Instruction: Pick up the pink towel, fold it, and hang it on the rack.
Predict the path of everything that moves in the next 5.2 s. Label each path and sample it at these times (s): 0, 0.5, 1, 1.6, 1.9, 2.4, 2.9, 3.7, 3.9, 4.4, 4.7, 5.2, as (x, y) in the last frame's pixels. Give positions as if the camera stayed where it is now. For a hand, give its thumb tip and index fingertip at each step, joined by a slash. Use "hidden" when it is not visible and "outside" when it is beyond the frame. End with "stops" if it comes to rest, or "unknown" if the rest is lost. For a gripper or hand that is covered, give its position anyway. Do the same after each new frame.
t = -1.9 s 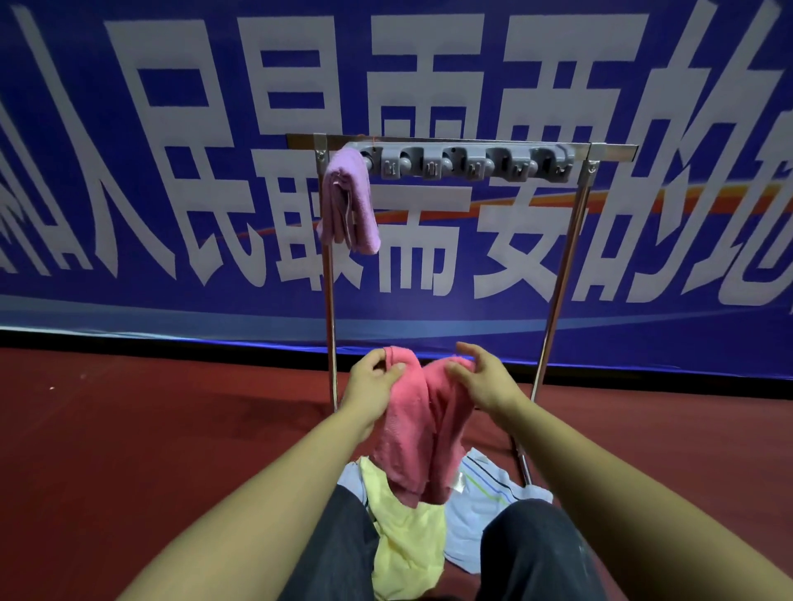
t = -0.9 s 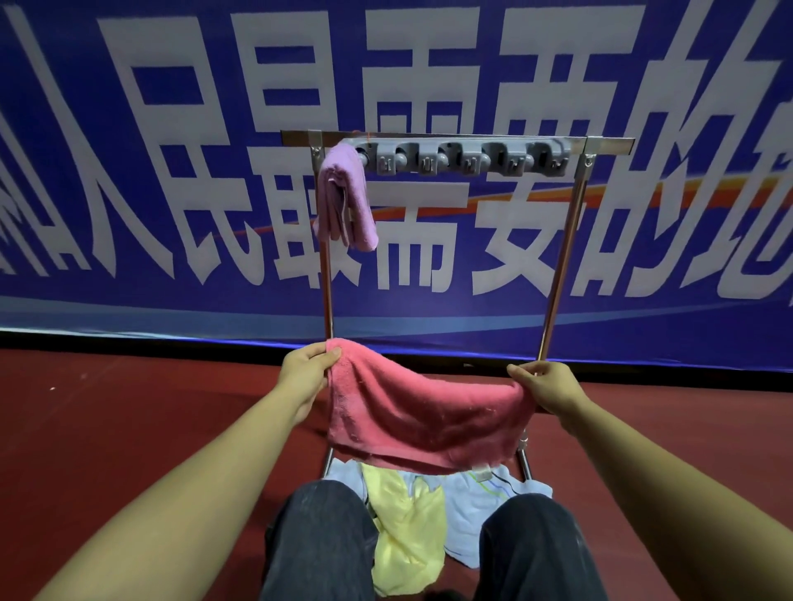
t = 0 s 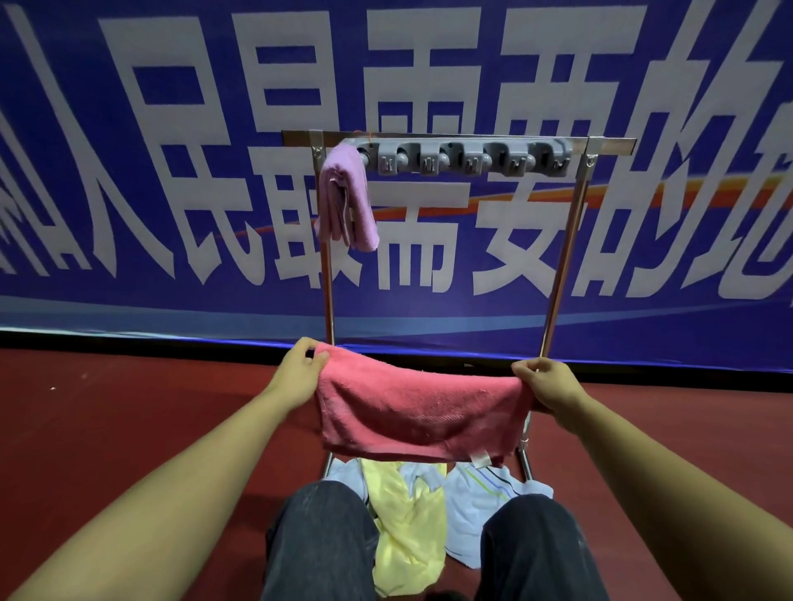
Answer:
pink towel: (421, 414) (420, 412) (423, 413) (424, 420) (421, 400) (422, 385) (421, 403) (420, 428) (420, 425) (425, 407) (424, 405) (426, 385)
left hand: (326, 352)/(326, 355) (336, 365)/(339, 357) (343, 373)/(342, 368) (338, 386)/(325, 389) (335, 357)/(328, 372) (324, 341)/(334, 355) (346, 373)/(342, 366) (346, 408)/(339, 410) (342, 409)/(334, 412) (337, 393)/(336, 397) (336, 393)/(335, 387) (340, 375)/(338, 353)
right hand: (513, 365)/(510, 375) (498, 393)/(503, 389) (504, 377)/(513, 396) (501, 393)/(517, 400) (506, 370)/(509, 381) (518, 344)/(503, 357) (500, 375)/(503, 370) (500, 418)/(508, 411) (500, 407)/(510, 412) (503, 391)/(506, 401) (500, 390)/(501, 377) (513, 381)/(512, 352)

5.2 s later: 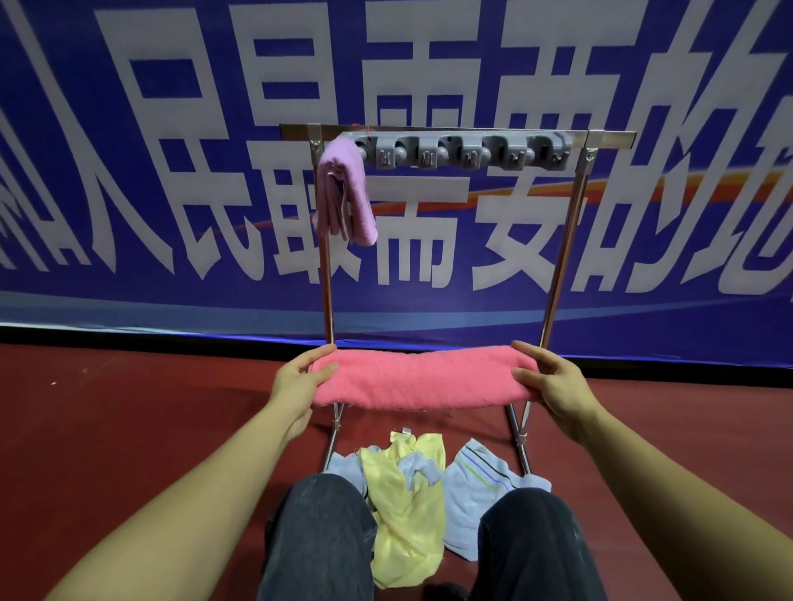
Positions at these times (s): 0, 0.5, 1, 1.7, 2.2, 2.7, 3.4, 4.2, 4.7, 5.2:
pink towel: (424, 379) (427, 378) (428, 391) (431, 396) (428, 410) (428, 376) (462, 364) (445, 430) (437, 410) (443, 404)
left hand: (338, 369)/(336, 347) (343, 365)/(338, 348) (341, 375)/(335, 358) (339, 373)/(347, 372) (335, 380)/(337, 387) (347, 395)/(353, 392) (462, 409)/(455, 386) (456, 405)/(453, 400) (438, 370)/(443, 372) (438, 358)/(449, 360)
right hand: (511, 375)/(510, 347) (511, 365)/(517, 350) (515, 380)/(528, 378) (523, 376)/(517, 383) (519, 390)/(520, 395) (501, 308)/(500, 313) (436, 277)/(446, 276) (468, 372)/(483, 375) (470, 342)/(430, 363) (440, 389)/(432, 382)

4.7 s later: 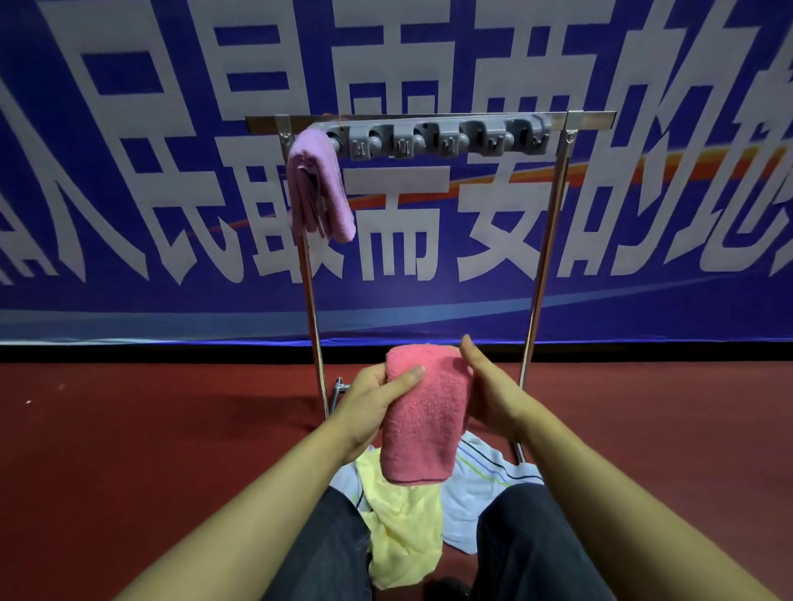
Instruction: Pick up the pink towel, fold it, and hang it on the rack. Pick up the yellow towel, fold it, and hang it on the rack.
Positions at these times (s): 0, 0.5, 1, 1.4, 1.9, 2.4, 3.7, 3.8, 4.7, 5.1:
pink towel: (425, 411) (431, 404) (438, 415) (413, 411) (425, 385) (422, 268) (360, 164) (362, 170) (363, 192) (363, 192)
left hand: (424, 370)/(430, 371) (423, 357)/(435, 358) (414, 366)/(410, 383) (406, 373)/(392, 393) (418, 369)/(429, 359) (421, 228)/(420, 233) (334, 148)/(345, 152) (342, 165)/(346, 162) (389, 332)/(380, 321) (410, 429)/(401, 426)
right hand: (455, 339)/(416, 362) (427, 389)/(419, 382) (436, 393)/(427, 396) (429, 378)/(442, 361) (442, 361)/(421, 355) (429, 234)/(414, 236) (373, 142)/(367, 137) (374, 153)/(370, 150) (413, 331)/(418, 315) (440, 415)/(448, 418)

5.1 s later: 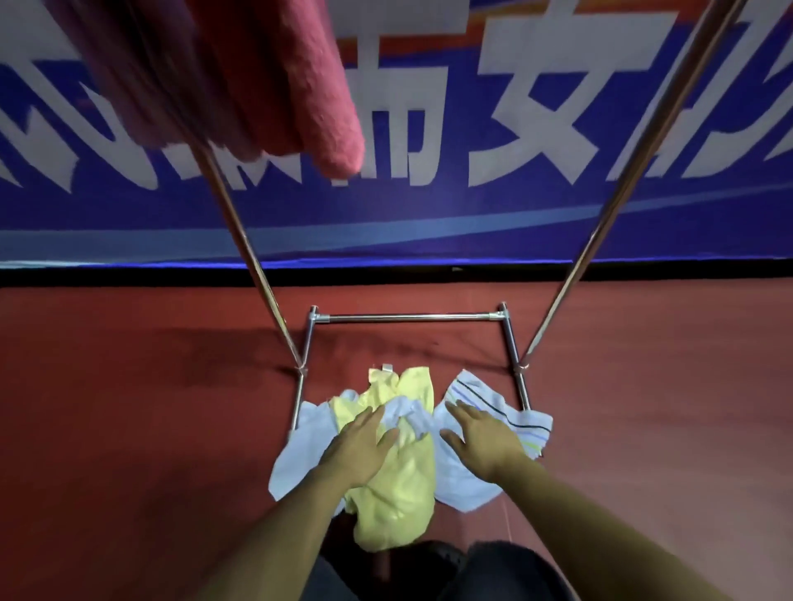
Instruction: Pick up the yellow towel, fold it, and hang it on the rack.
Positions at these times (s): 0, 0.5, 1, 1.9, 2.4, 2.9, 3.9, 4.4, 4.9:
yellow towel: (395, 477) (395, 477) (390, 465) (418, 470) outside (381, 520) (348, 558) (379, 549) (382, 496)
left hand: (399, 428)/(386, 410) (383, 453)/(372, 435) (405, 495)/(404, 462) (425, 399)/(431, 388) (375, 347)/(379, 372) (369, 394)/(389, 418) (389, 404)/(398, 407) (363, 390)/(394, 403) (280, 373)/(303, 378)
right hand: (441, 423)/(450, 400) (409, 462)/(417, 441) (406, 469)/(415, 473) (380, 299)/(380, 312) (432, 439)/(423, 442) (439, 363)/(406, 373) (412, 387)/(386, 417) (418, 399)/(406, 405) (484, 384)/(475, 388)

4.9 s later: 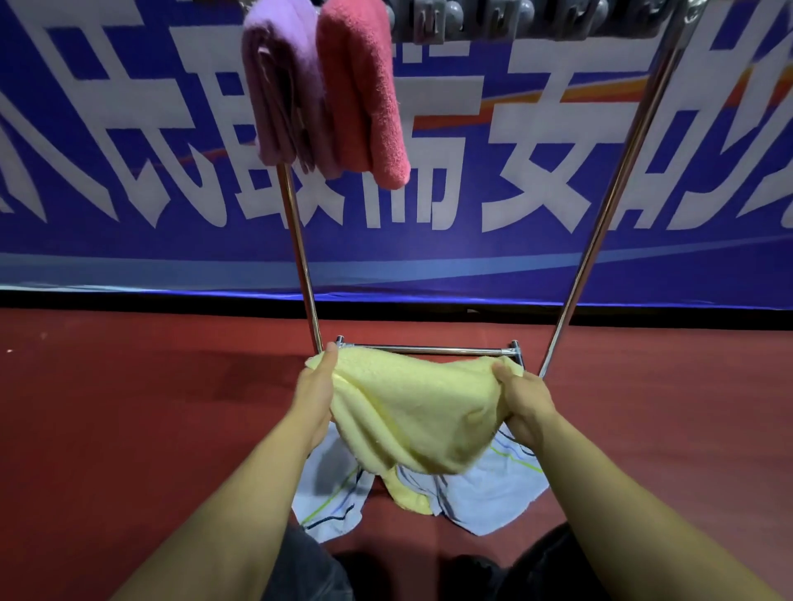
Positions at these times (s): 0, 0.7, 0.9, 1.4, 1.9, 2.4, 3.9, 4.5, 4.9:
yellow towel: (415, 406) (420, 425) (430, 417) (426, 396) (426, 406) (428, 405) (427, 421) (425, 450) (427, 401)
left hand: (334, 338)/(345, 357) (328, 350)/(338, 361) (333, 357)/(340, 369) (344, 346)/(348, 353) (347, 367)/(349, 345) (346, 371)/(347, 356) (337, 365)/(334, 365) (331, 378)/(338, 367) (339, 372)/(335, 359)
right hand: (494, 367)/(487, 370) (514, 365)/(513, 362) (518, 372)/(517, 354) (528, 352)/(535, 339) (538, 360)/(538, 342) (533, 358)/(538, 347) (513, 386)/(505, 402) (527, 383)/(523, 373) (526, 385)/(531, 372)

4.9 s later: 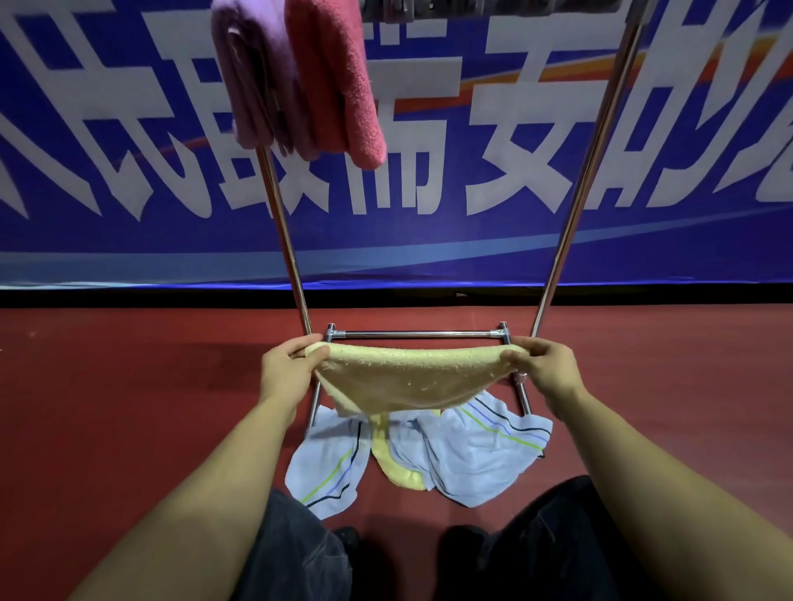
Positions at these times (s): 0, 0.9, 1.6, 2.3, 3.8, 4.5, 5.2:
yellow towel: (413, 377) (415, 381) (419, 415) (446, 395) (423, 385) (420, 399) (415, 392)
left hand: (327, 352)/(322, 340) (315, 334)/(313, 340) (395, 328)/(401, 336) (438, 351)/(438, 354) (397, 328)/(390, 334) (353, 359)/(356, 364) (334, 353)/(334, 356)
right hand: (507, 358)/(512, 346) (515, 322)/(521, 333) (416, 349)/(426, 362) (451, 312)/(453, 306) (464, 325)/(457, 342) (507, 330)/(502, 345) (522, 330)/(511, 337)

